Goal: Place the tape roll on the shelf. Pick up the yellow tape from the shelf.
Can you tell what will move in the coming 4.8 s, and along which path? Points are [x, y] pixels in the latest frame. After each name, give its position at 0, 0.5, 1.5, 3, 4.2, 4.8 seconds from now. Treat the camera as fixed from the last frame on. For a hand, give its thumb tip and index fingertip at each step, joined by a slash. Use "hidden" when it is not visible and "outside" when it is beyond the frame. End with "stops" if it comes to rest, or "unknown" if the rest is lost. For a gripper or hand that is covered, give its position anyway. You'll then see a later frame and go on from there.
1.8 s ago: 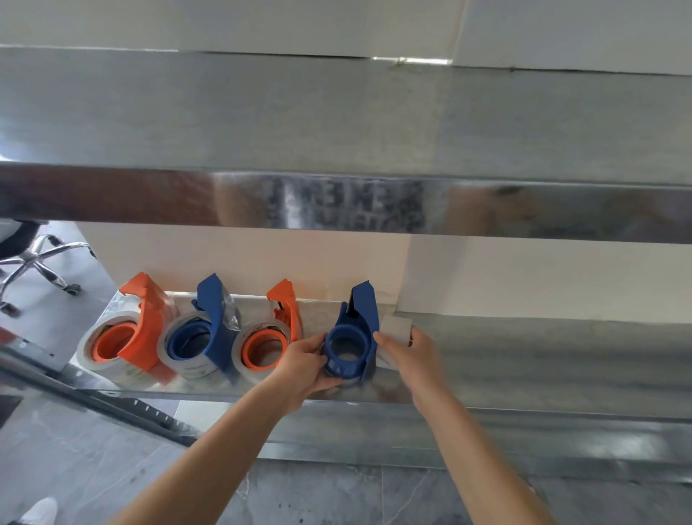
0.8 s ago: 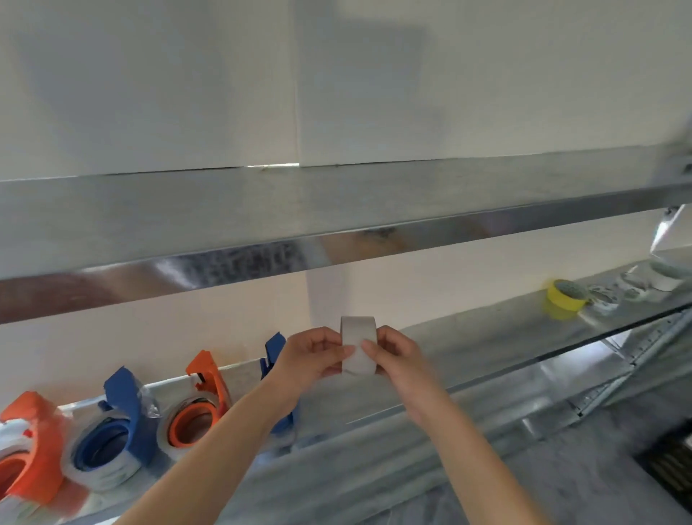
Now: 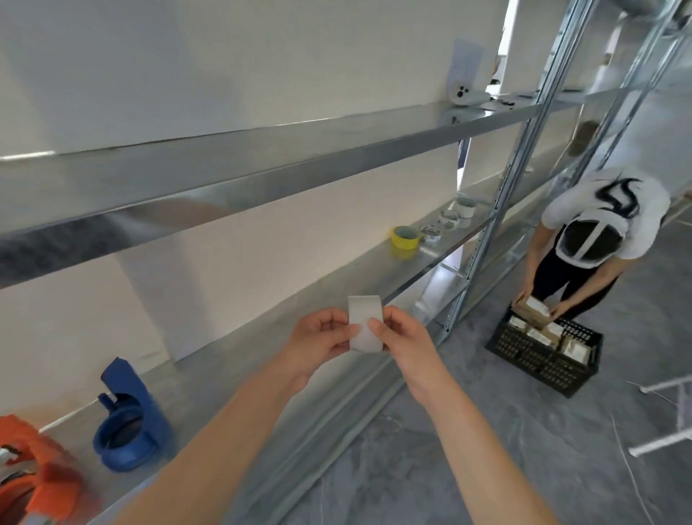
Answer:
white tape roll: [365, 323] [473, 300] [470, 239] [411, 221] [412, 224] [406, 239]
yellow tape roll: [405, 238] [405, 238] [405, 238] [403, 245] [420, 211] [440, 214]
left hand: [357, 330]/[355, 327] [476, 302]/[473, 301] [473, 237]/[469, 236] [416, 218]/[414, 217] [415, 222]/[415, 219] [417, 241]/[413, 239]
right hand: [367, 320]/[369, 328] [482, 295]/[478, 304] [477, 232]/[473, 240] [416, 216]/[415, 218] [446, 198]/[446, 194] [466, 200]/[468, 194]

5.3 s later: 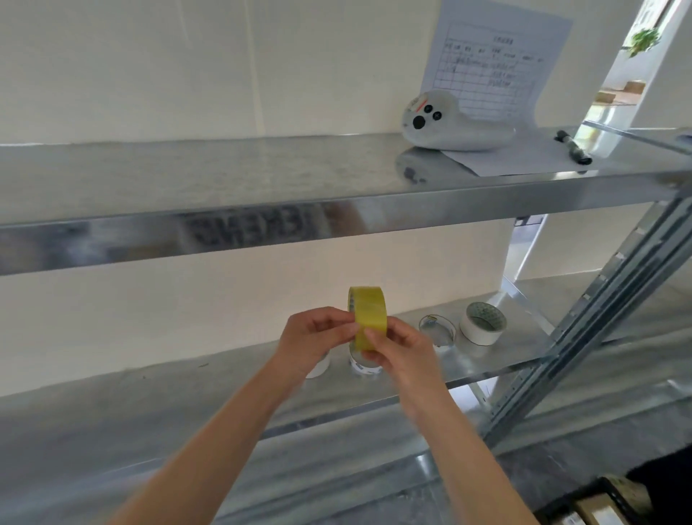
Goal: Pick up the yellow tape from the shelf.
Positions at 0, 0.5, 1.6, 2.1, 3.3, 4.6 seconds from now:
yellow tape roll: [368, 317] [345, 315] outside outside outside outside
left hand: [356, 330]/[358, 325] [333, 329]/[334, 325] outside outside outside outside
right hand: [363, 332]/[361, 325] [342, 332]/[337, 324] outside outside outside outside

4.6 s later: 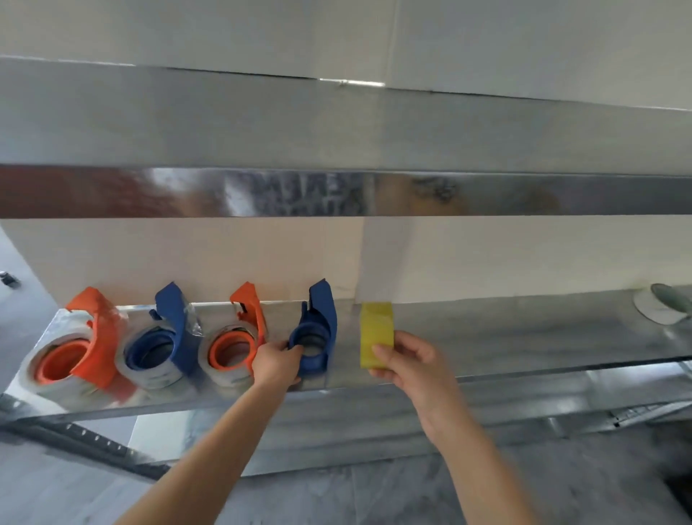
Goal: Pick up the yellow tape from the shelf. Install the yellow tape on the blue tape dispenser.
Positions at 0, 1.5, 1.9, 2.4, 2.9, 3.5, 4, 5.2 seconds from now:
blue tape dispenser: [316, 331] [386, 279] [361, 271] [322, 263] [279, 277] [327, 282] [358, 271] [507, 373]
yellow tape roll: [376, 334] [382, 320] [351, 315] [299, 319] [262, 336] [318, 336] [348, 318] [474, 413]
left hand: [299, 346]/[300, 348] [367, 314]/[374, 307] [364, 336]/[365, 294] [309, 302]/[325, 288] [294, 345]/[289, 333] [346, 346]/[345, 357] [376, 348]/[363, 322] [495, 457]/[485, 453]
right hand: [372, 349]/[371, 335] [374, 340]/[390, 313] [339, 347]/[348, 317] [294, 298]/[296, 282] [301, 285]/[283, 290] [349, 250]/[340, 247] [374, 232]/[362, 233] outside

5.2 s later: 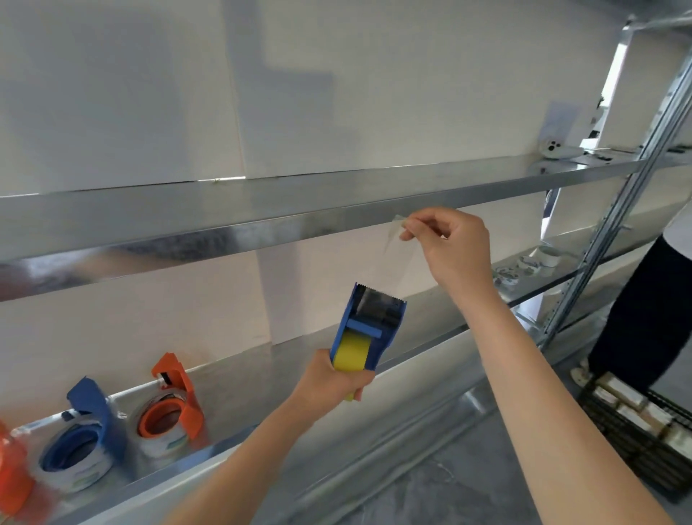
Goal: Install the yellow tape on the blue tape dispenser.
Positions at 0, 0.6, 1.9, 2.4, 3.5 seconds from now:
blue tape dispenser: [368, 328] [380, 280] [225, 329] [225, 341] [241, 370]
yellow tape roll: [351, 355] [358, 309] [225, 368] [223, 372] [240, 389]
left hand: [371, 376]/[364, 376] [385, 330]/[375, 337] [208, 352]/[222, 355] [206, 360]/[207, 363] [234, 397]/[215, 387]
right hand: [407, 219]/[402, 226] [392, 276]/[373, 270] [252, 360]/[246, 325] [247, 355]/[245, 335] [256, 364]/[254, 364]

